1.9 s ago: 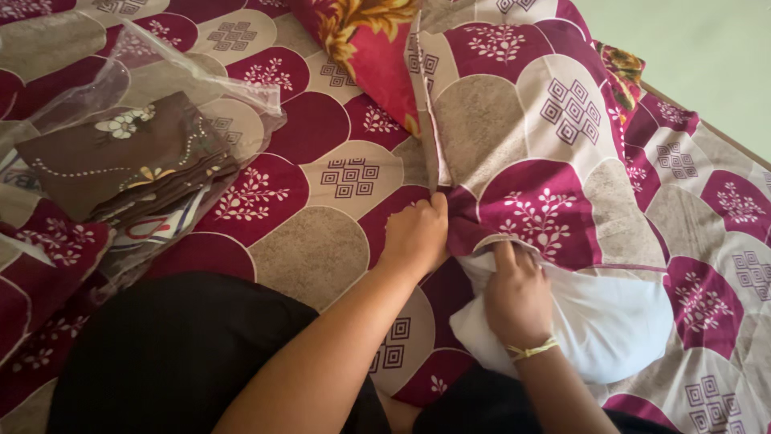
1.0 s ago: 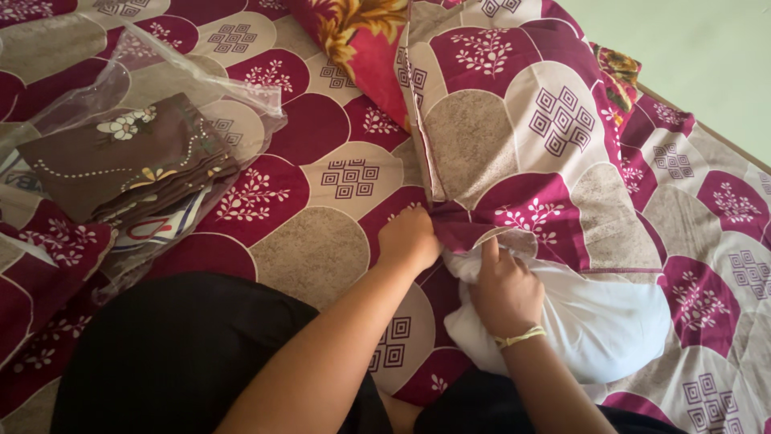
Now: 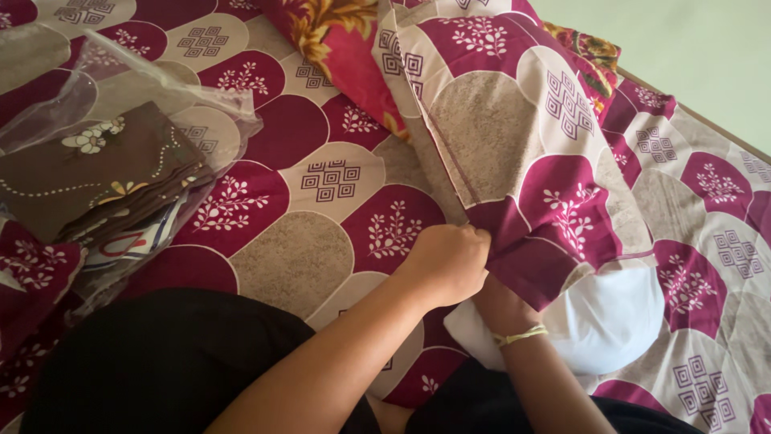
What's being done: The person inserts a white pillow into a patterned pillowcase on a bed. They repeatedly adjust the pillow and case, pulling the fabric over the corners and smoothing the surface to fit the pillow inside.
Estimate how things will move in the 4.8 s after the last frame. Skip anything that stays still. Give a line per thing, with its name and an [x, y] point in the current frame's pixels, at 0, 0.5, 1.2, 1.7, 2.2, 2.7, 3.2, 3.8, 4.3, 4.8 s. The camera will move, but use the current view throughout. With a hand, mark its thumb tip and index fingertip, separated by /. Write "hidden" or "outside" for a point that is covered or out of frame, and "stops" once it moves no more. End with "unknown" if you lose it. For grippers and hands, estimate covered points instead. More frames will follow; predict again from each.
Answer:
white pillow: [588, 316] [629, 315] [670, 306] [653, 321] [565, 360] [610, 352] [575, 355] [435, 291] [400, 277] [404, 280]
maroon and beige patterned pillowcase: [512, 142] [516, 159] [504, 208] [495, 205] [480, 189] [484, 196] [475, 189] [455, 116] [446, 121] [447, 121]
left hand: [481, 268]/[474, 253] [485, 279]/[487, 277] [541, 387]/[531, 391] [487, 349]/[482, 351] [486, 329]/[472, 313] [490, 251]/[448, 286] [500, 279]/[475, 238] [387, 155]/[340, 115] [565, 334]/[565, 327] [524, 335]/[525, 316]
right hand: [465, 271]/[475, 248] [533, 243]/[541, 232] [568, 332]/[564, 313] [532, 298]/[538, 282] [575, 343]/[557, 322] [677, 239]/[661, 263] [657, 246]/[648, 247] [552, 259]/[548, 262] [555, 271]/[565, 255] [559, 251]/[556, 217]

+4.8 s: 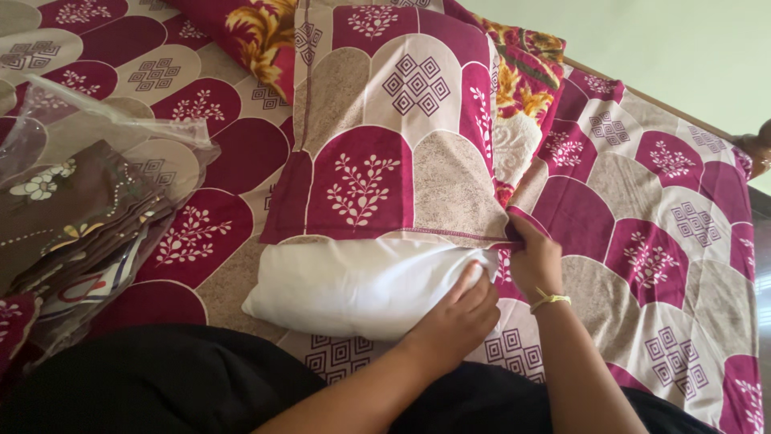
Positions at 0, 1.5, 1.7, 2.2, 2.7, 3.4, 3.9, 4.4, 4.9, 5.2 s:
white pillow: [367, 287] [290, 267] [280, 271] [278, 269] [290, 294] [320, 325] [340, 333] [398, 326] [394, 321] [393, 318]
maroon and beige patterned pillowcase: [395, 127] [414, 144] [418, 159] [429, 177] [435, 194] [438, 192] [450, 185] [493, 158] [474, 167] [479, 170]
left hand: [483, 328]/[483, 309] [438, 245]/[434, 218] [438, 243]/[436, 215] [437, 271]/[439, 243] [394, 405]/[407, 387] [296, 203]/[248, 213] [325, 228]/[301, 213] [338, 209]/[305, 209] [339, 218]/[292, 217] [334, 215]/[286, 219]
right hand: [516, 242]/[510, 209] [449, 284]/[427, 265] [423, 314]/[404, 312] [445, 318]/[436, 321] [478, 279]/[475, 281] [484, 248]/[471, 269] [487, 246]/[493, 235] [554, 204]/[601, 186] [435, 241]/[461, 191] [423, 253]/[447, 205]

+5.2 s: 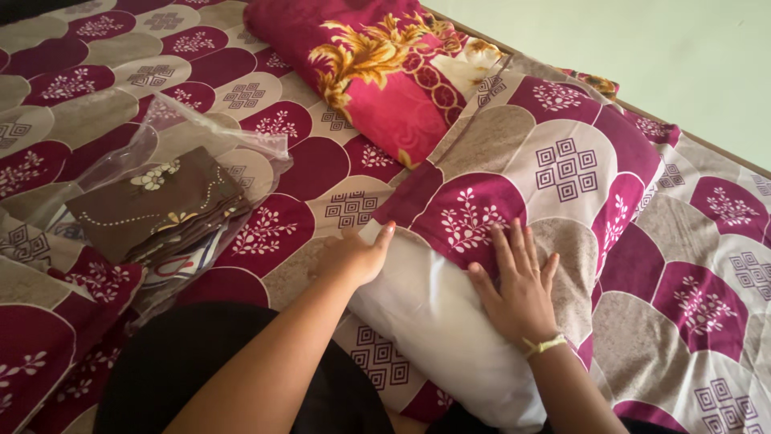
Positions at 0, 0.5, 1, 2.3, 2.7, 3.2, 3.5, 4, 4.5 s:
white pillow: [440, 325] [431, 318] [435, 322] [531, 312] [581, 317] [536, 332] [467, 352] [451, 313] [452, 316]
maroon and beige patterned pillowcase: [530, 193] [526, 186] [532, 186] [566, 141] [599, 127] [610, 182] [577, 190] [445, 156] [454, 152]
left hand: [392, 226]/[345, 228] [404, 244]/[345, 230] [430, 276]/[401, 244] [558, 352]/[515, 265] [420, 242]/[424, 260] [454, 275]/[485, 295] [466, 285]/[471, 267] [394, 240]/[359, 226] [409, 232]/[381, 220]
right hand: [472, 266]/[498, 224] [445, 274]/[466, 229] [459, 263]/[471, 241] [556, 251]/[572, 214] [644, 265]/[655, 251] [626, 255]/[627, 245] [618, 248]/[616, 239] [579, 297]/[574, 300] [541, 253]/[556, 253]

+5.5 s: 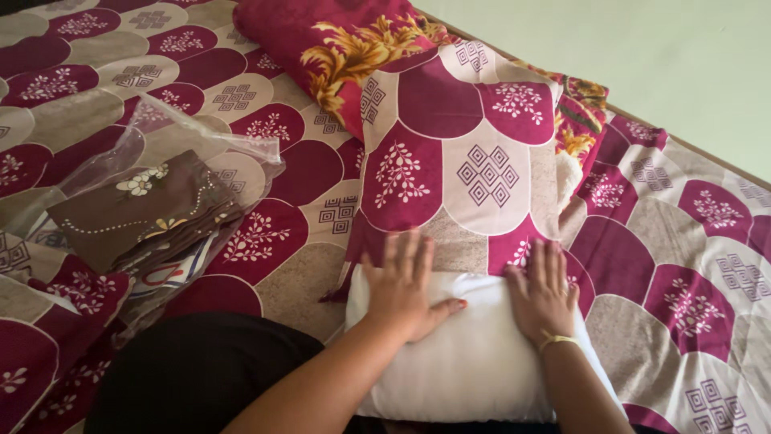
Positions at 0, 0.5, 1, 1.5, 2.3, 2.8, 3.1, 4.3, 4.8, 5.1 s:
maroon and beige patterned pillowcase: [458, 166] [449, 164] [449, 164] [447, 162] [472, 165] [471, 164] [472, 164] [468, 163] [477, 167] [479, 169]
left hand: [464, 301]/[430, 236] [416, 245]/[363, 218] [458, 313]/[420, 251] [416, 268]/[371, 232] [411, 266]/[386, 227] [415, 265]/[386, 229] [422, 268]/[386, 260] [438, 298]/[376, 282] [444, 302]/[392, 304] [463, 320]/[441, 298]
right hand: [511, 269]/[539, 240] [566, 260]/[611, 233] [494, 295]/[516, 263] [561, 293]/[579, 270] [543, 285]/[568, 296] [542, 285]/[566, 306] [541, 285]/[571, 306] [530, 293]/[581, 305] [518, 315]/[567, 296] [522, 312]/[561, 295]

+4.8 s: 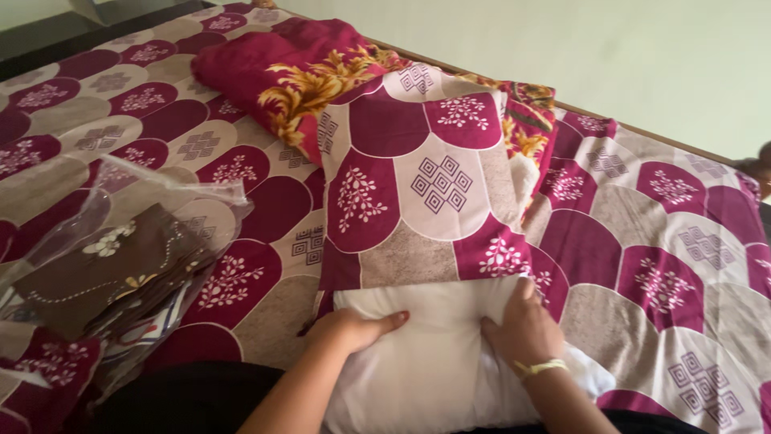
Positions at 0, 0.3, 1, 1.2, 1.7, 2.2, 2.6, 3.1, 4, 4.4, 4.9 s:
white pillow: [440, 356] [443, 352] [439, 346] [435, 343] [439, 347] [453, 337] [442, 338] [442, 339] [444, 346] [445, 343] [450, 339]
left hand: [408, 319]/[361, 330] [420, 335]/[402, 316] [387, 353]/[348, 312] [385, 348]/[350, 309] [412, 349]/[381, 308] [453, 355]/[425, 299] [471, 372]/[452, 327] [494, 374]/[482, 340] [496, 399]/[478, 358] [498, 404]/[476, 361] [485, 424]/[478, 400]
right hand: [482, 319]/[524, 292] [487, 315]/[521, 292] [473, 316]/[513, 268] [444, 339]/[459, 289] [462, 332]/[463, 317] [472, 326]/[468, 306] [440, 306]/[463, 326] [397, 360]/[464, 321] [399, 362]/[448, 320] [410, 357]/[449, 316] [424, 348]/[449, 311]

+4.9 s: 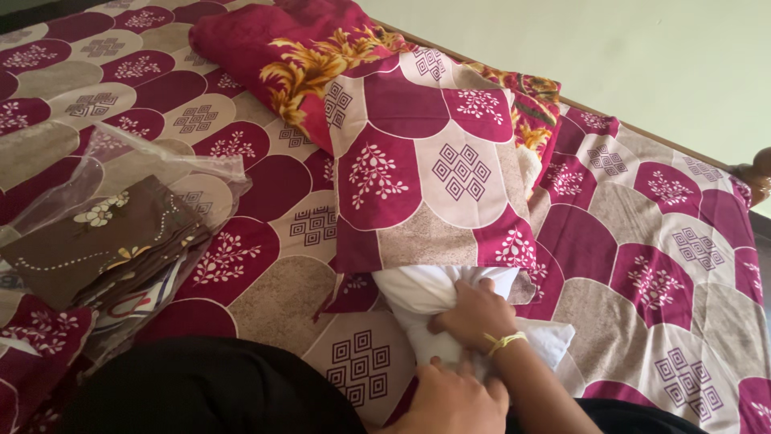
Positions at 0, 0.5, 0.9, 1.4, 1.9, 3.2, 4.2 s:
white pillow: [458, 323] [472, 330] [467, 334] [464, 333] [461, 333] [458, 324] [456, 319]
left hand: [490, 406]/[482, 383] [487, 374]/[452, 288] [476, 406]/[462, 279] [465, 409]/[456, 289] [455, 405]/[448, 285] [360, 272]/[331, 248] [408, 239]/[416, 210]
right hand: [432, 330]/[457, 296] [464, 302]/[472, 292] [452, 316]/[468, 289] [450, 335]/[486, 299] [441, 330]/[477, 298] [445, 310]/[458, 288] [435, 321]/[452, 297]

